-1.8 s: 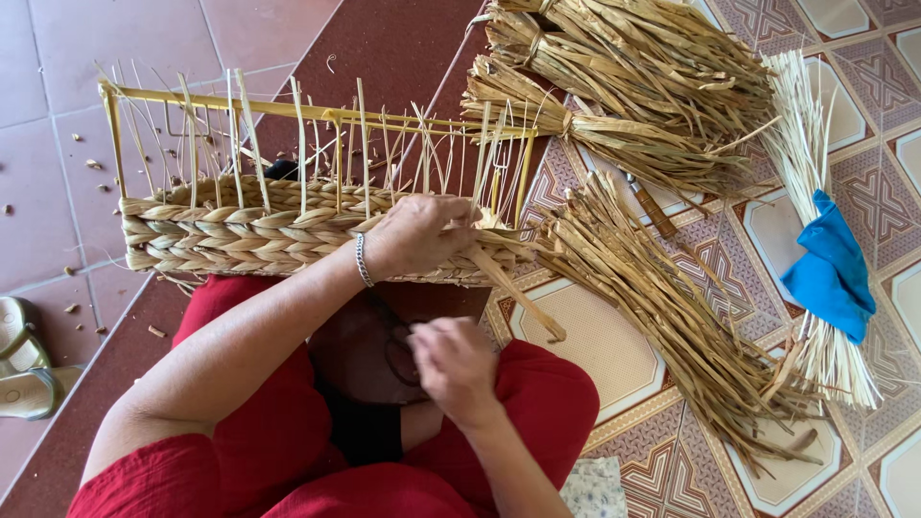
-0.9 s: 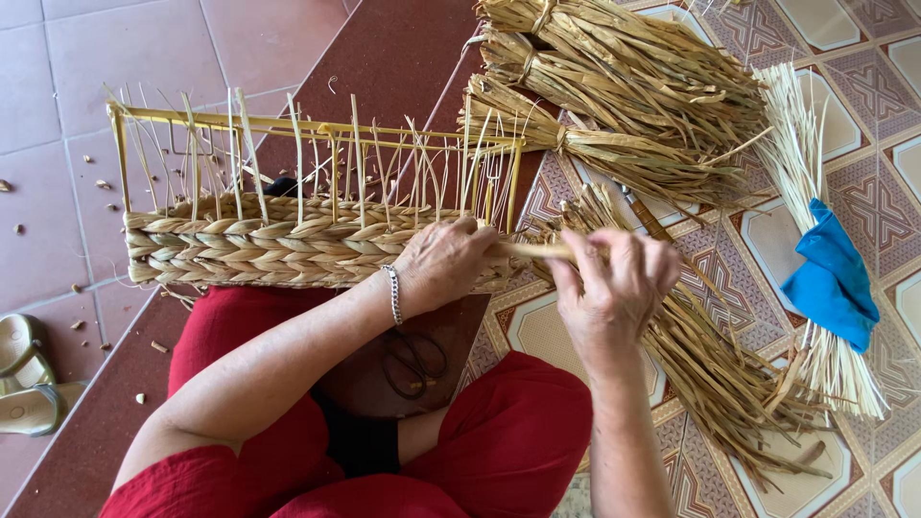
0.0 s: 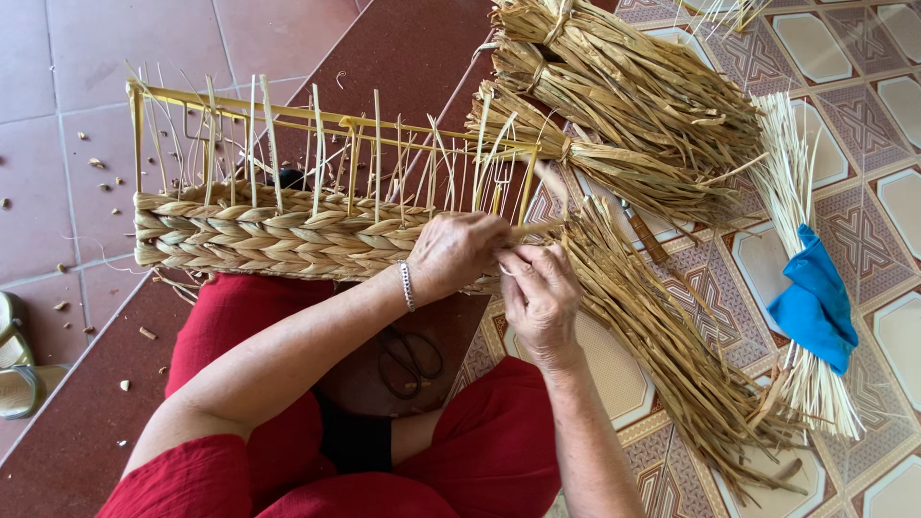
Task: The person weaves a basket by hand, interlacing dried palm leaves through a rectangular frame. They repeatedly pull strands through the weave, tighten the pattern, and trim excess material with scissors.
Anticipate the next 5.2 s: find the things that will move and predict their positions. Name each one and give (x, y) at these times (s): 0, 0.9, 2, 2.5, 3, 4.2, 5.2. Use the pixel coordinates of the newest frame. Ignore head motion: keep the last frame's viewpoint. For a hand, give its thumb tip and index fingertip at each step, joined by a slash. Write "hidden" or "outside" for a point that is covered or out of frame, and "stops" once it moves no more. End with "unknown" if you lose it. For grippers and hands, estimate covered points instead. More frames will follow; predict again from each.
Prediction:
short dried leaf strand: (530, 233) (521, 257) (559, 213) (519, 312) (539, 302) (542, 315) (552, 322)
long dried leaf strand: hidden hidden hidden hidden hidden (550, 245) (602, 271)
left hand: (507, 242)/(497, 232) (499, 219)/(488, 212) (516, 219)/(503, 224) (509, 221)/(500, 192) (511, 244)/(491, 246) (493, 254)/(503, 254) (499, 257)/(496, 260)
right hand: (501, 265)/(502, 255) (539, 256)/(540, 263) (560, 220)/(566, 216) (524, 257)/(528, 260) (528, 219)/(534, 198) (584, 266)/(585, 269) (525, 267)/(520, 262)

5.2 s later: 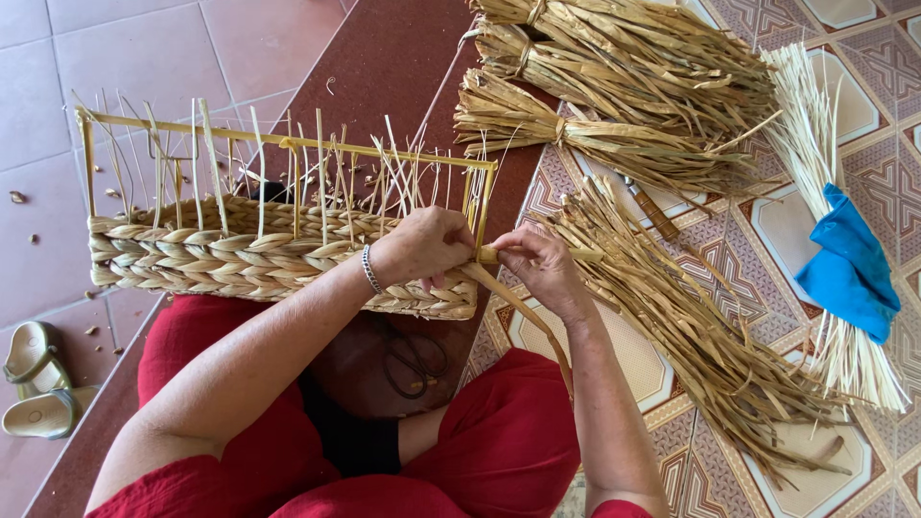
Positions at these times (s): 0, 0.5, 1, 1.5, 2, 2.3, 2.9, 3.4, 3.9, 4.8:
rectangular woven basket with yellow frame: (285, 226) (285, 223) (291, 227) (263, 232) (270, 182) (269, 183) (271, 226) (254, 232) (258, 226) (247, 230)
short dried leaf strand: (527, 311) (498, 272) (522, 296) (457, 277) (290, 188) (254, 185) (247, 234) (232, 255) stops
long dried leaf strand: (576, 253) (560, 259) (666, 347) (625, 342) (369, 278) (352, 266) (309, 303) (304, 305) (301, 313) (319, 355)
left hand: (466, 249)/(464, 253) (466, 246)/(476, 209) (487, 248)/(480, 208) (402, 247)/(406, 221) (169, 199)/(140, 162) (152, 205)/(124, 180) (168, 264)/(118, 210) (193, 269)/(187, 255) (213, 283)/(195, 268) (225, 273)/(212, 268)
right hand: (498, 257)/(491, 252) (508, 287)/(507, 271) (498, 258)/(492, 263) (484, 250)/(490, 238) (400, 198)/(399, 196) (378, 206)/(394, 174) (386, 234)/(401, 211) (266, 284)/(234, 234) (265, 241)/(267, 234) (224, 225)/(232, 235)

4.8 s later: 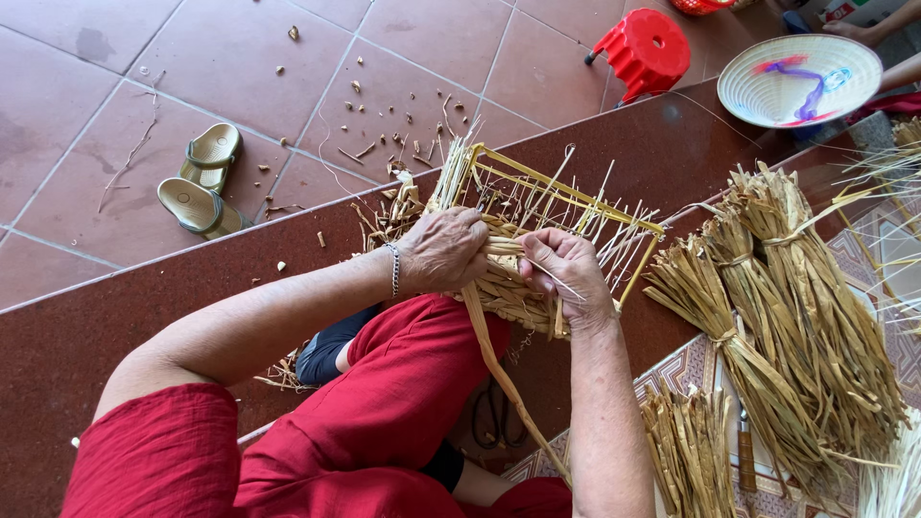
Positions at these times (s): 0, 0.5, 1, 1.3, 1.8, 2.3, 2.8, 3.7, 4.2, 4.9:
long dried leaf strand: (498, 374) (501, 376) (494, 378) (487, 378) (493, 362) (487, 361) (622, 325) (681, 284) (661, 349) (610, 355)
left hand: (480, 256)/(473, 244) (477, 260)/(507, 219) (467, 250)/(490, 209) (466, 256)/(492, 216) (466, 240)/(472, 234) (475, 234)/(484, 216) (478, 238)/(486, 220) (493, 275)/(501, 249) (497, 251)/(517, 234) (498, 237)/(491, 231)
right hand: (531, 236)/(522, 244) (534, 240)/(525, 238) (543, 226)/(530, 222) (535, 232)/(529, 230) (511, 247)/(527, 252) (500, 280)/(532, 270) (527, 267)/(538, 257) (541, 246)/(533, 239) (543, 261)/(538, 260) (512, 272)/(525, 287)

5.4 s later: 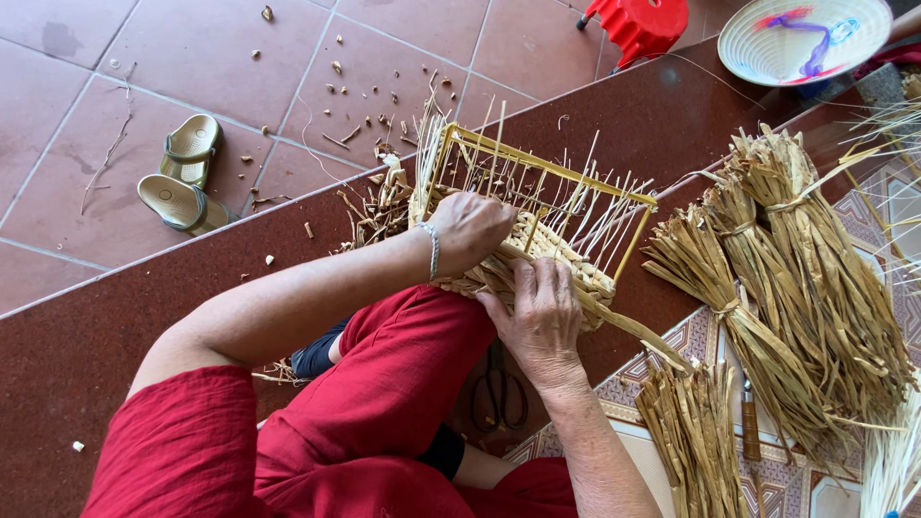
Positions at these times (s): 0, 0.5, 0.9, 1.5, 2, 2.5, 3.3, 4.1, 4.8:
rectangular woven basket with yellow frame: (518, 230) (522, 229) (519, 231) (517, 223) (530, 235) (516, 219) (538, 215) (523, 224) (515, 221)
long dried leaf strand: (622, 321) (634, 326) (569, 324) (566, 331) (563, 336) (535, 315) (557, 308) (608, 317) (640, 370)
long dried leaf strand: hidden hidden hidden hidden hidden hidden (638, 354) (613, 352) (659, 424)
left hand: (495, 222)/(490, 220) (482, 261)/(501, 240) (517, 254)/(505, 241) (500, 243)/(495, 225) (507, 255)/(511, 242) (491, 222)/(494, 216) (512, 227)/(518, 213) (494, 250)/(497, 238) (496, 251)/(503, 246)
right hand: (485, 294)/(519, 269) (529, 265)/(527, 251) (535, 252)/(532, 249) (514, 239)/(531, 247) (597, 304)/(592, 309) (621, 381)/(613, 397) (678, 334)/(676, 334) (507, 247)/(519, 247) (543, 298)/(554, 285)

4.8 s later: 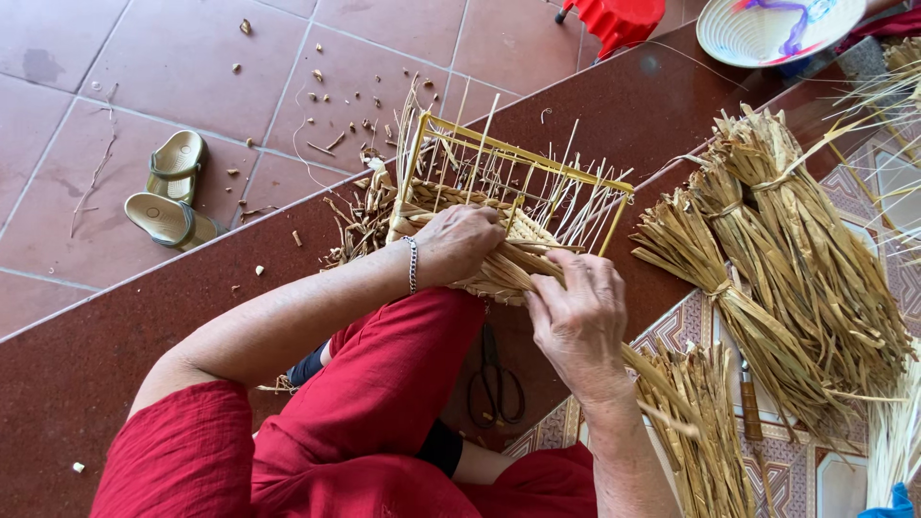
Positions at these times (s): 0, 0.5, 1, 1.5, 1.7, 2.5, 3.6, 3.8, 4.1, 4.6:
long dried leaf strand: (633, 360) (685, 226) hidden hidden hidden hidden hidden hidden hidden hidden
long dried leaf strand: (655, 413) (734, 277) (563, 147) (614, 234) (621, 272) (343, 203) (574, 268) (608, 281) (579, 278) (584, 267)
left hand: (484, 250)/(490, 244) (494, 252)/(496, 246) (487, 239)/(490, 224) (498, 240)/(491, 241) (438, 198)/(443, 192) (419, 172)/(414, 176) (417, 179)/(405, 176) (408, 203)/(410, 203) (415, 207)/(415, 203) (468, 203)/(485, 177)
right hand: (531, 293)/(540, 280) (541, 239)/(544, 235) (518, 230)/(521, 213) (517, 232)/(511, 230) (526, 231)/(523, 211) (559, 262)/(559, 242) (623, 317)/(597, 300) (666, 331)/(660, 325) (607, 330)/(601, 326) (633, 300)/(625, 304)

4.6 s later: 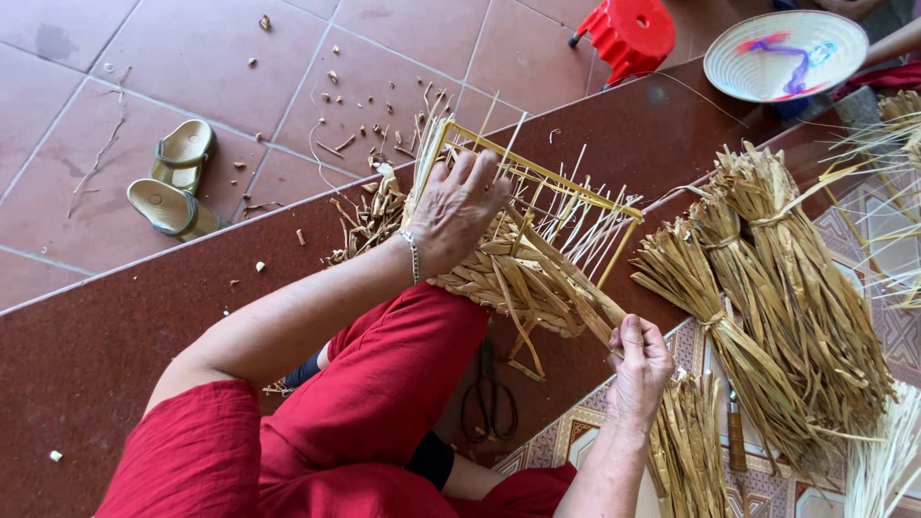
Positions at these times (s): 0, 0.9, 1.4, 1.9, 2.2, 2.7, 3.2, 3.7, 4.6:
long dried leaf strand: (583, 283) (435, 267) (338, 247) (301, 280) (395, 256) (491, 332) (417, 383) (440, 377) (454, 376)
left hand: (481, 210)/(500, 187) (360, 304)/(354, 299) (200, 250)/(195, 256) (105, 295)/(103, 267) (380, 282)/(385, 242) (466, 377)/(495, 333) (436, 248)/(444, 229) (450, 223)/(447, 213) (490, 260)/(495, 244)
right hand: (632, 319)/(624, 323) (542, 232)/(554, 215) (596, 254)/(596, 246) (557, 251)/(579, 246) (507, 280)/(527, 258) (532, 210)/(531, 198) (472, 328)/(463, 302) (567, 399)/(568, 373) (551, 340)/(518, 319)

